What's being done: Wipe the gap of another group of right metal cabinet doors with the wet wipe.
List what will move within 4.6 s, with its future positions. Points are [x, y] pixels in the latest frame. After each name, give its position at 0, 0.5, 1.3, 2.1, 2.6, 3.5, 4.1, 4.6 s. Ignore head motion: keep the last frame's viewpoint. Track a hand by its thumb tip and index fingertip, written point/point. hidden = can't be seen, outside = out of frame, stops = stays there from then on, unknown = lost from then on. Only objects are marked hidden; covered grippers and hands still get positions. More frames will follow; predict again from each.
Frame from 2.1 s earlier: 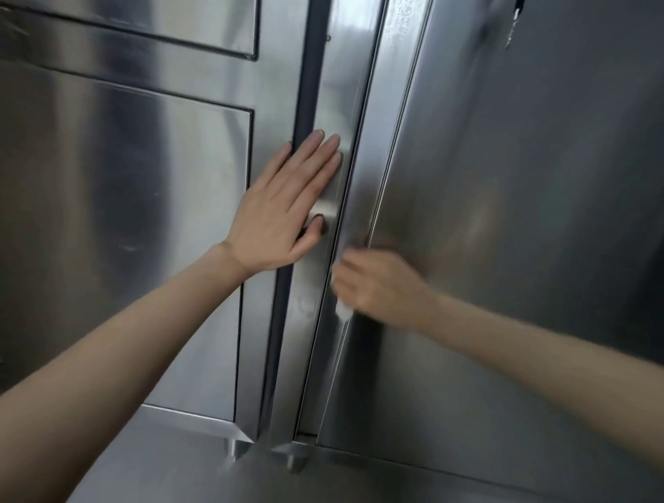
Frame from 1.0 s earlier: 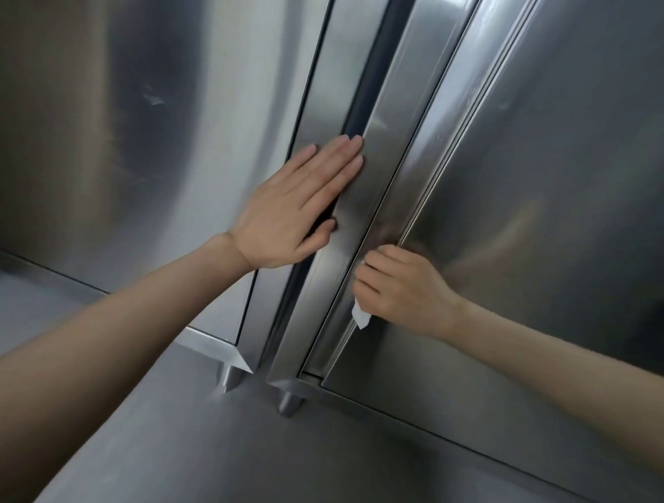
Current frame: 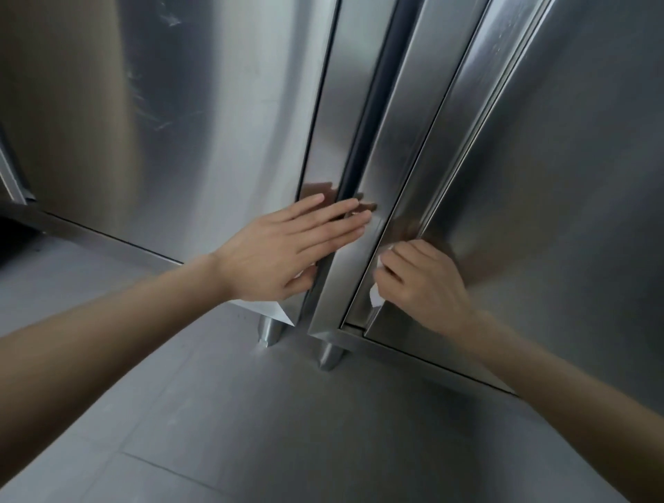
white wet wipe: [378, 288] [369, 293] [354, 312] [465, 103] outside outside outside outside
left hand: [315, 260]/[361, 220] [326, 218]/[383, 171] [323, 216]/[383, 170] [344, 174]/[396, 102] outside unknown
right hand: [386, 257]/[387, 276] [372, 274]/[374, 287] [357, 328]/[354, 327] [473, 88]/[474, 113] outside outside outside outside

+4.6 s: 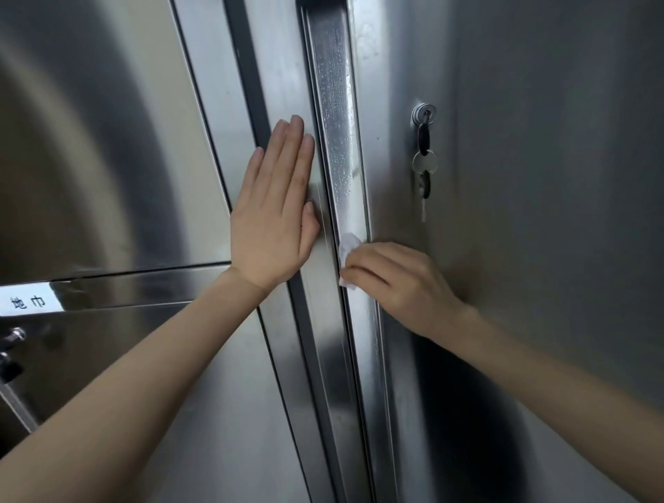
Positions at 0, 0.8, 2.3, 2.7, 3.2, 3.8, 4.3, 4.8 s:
white wet wipe: [349, 253] [356, 306] hidden hidden hidden hidden hidden hidden
right hand: [348, 257]/[355, 270] [357, 312]/[359, 321] unknown

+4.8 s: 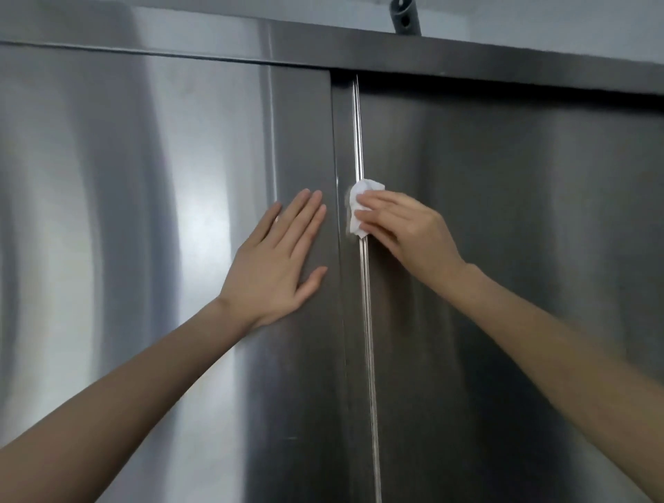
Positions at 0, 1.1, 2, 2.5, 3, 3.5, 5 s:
white wet wipe: [362, 205] [355, 209] [356, 190] [350, 129] [352, 144] [347, 115] [345, 151]
right hand: [366, 220]/[363, 213] [360, 220]/[364, 216] [361, 195]/[371, 202] [354, 143]/[362, 142] [358, 156]/[349, 143] [352, 121]/[356, 122] [352, 173]/[341, 152]

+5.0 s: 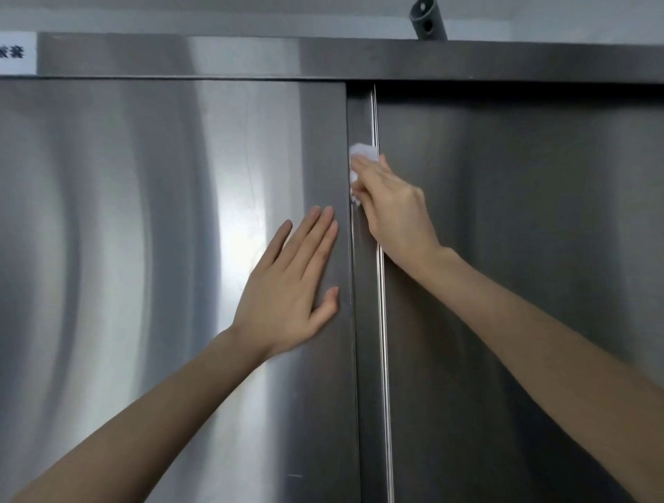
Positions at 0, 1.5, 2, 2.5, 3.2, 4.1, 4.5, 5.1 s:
white wet wipe: [361, 164] [366, 350] [370, 358] [374, 369] [370, 270] [378, 404] [380, 494] [367, 414]
left hand: [333, 276]/[329, 218] [330, 337]/[326, 280] [329, 339]/[327, 282] [330, 338]/[327, 282] [333, 341]/[329, 283] [322, 457]/[323, 396] stops
right hand: [369, 187]/[357, 166] [367, 377]/[362, 365] [372, 362]/[379, 365] [373, 375]/[381, 373] [371, 274]/[381, 279] [377, 418]/[385, 418] outside [372, 432]/[374, 423]

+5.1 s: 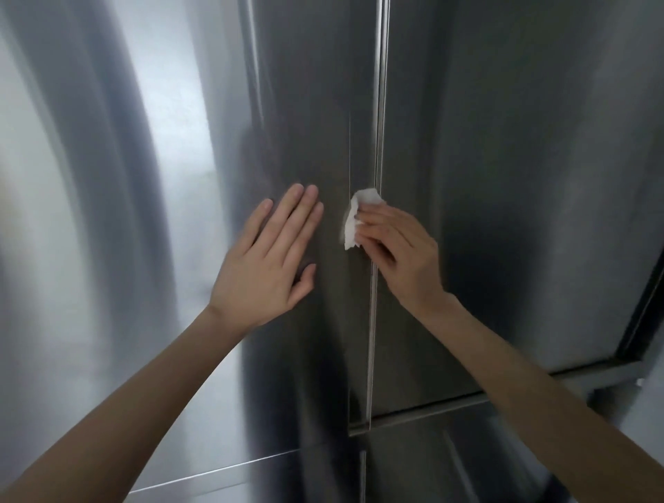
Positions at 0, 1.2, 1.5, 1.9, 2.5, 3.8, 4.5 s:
white wet wipe: [357, 215] [353, 259] [356, 214] [352, 291] [353, 362] [356, 426] [357, 427]
left hand: [311, 252]/[313, 196] [324, 262]/[320, 211] [326, 261]/[319, 213] [324, 261]/[314, 216] [322, 356]/[323, 309] [323, 437]/[314, 413] [319, 445]/[313, 421]
right hand: [362, 229]/[363, 222] [356, 268]/[355, 273] [359, 229]/[357, 233] [355, 304]/[352, 306] [354, 371]/[352, 371] [356, 433]/[356, 429] [356, 431]/[357, 429]

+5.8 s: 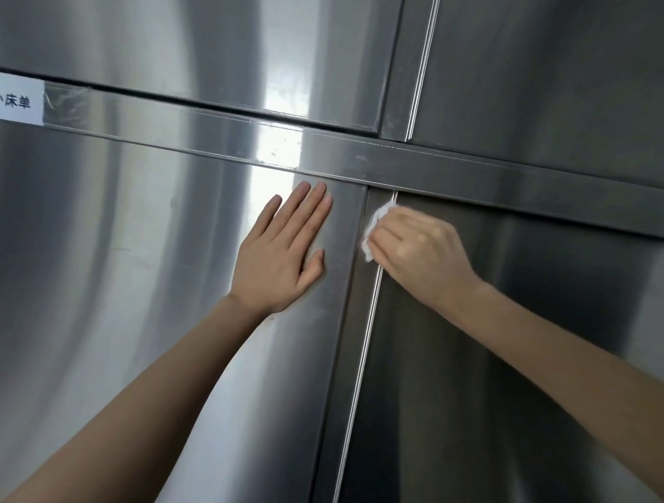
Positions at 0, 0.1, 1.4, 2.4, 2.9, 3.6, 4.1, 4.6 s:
white wet wipe: [375, 228] [368, 268] [360, 204] [353, 313] [350, 333] [355, 322] [353, 341] [343, 378]
left hand: [317, 238]/[323, 191] [317, 239]/[323, 190] [319, 239]/[324, 193] [315, 244]/[326, 195] [306, 330]/[317, 286] stops
right hand: [377, 230]/[382, 249] [366, 269]/[375, 281] [369, 207]/[369, 208] [353, 324]/[351, 324] [346, 350]/[345, 347] [362, 326]/[361, 333] [359, 342]/[361, 349] [347, 385]/[344, 381]

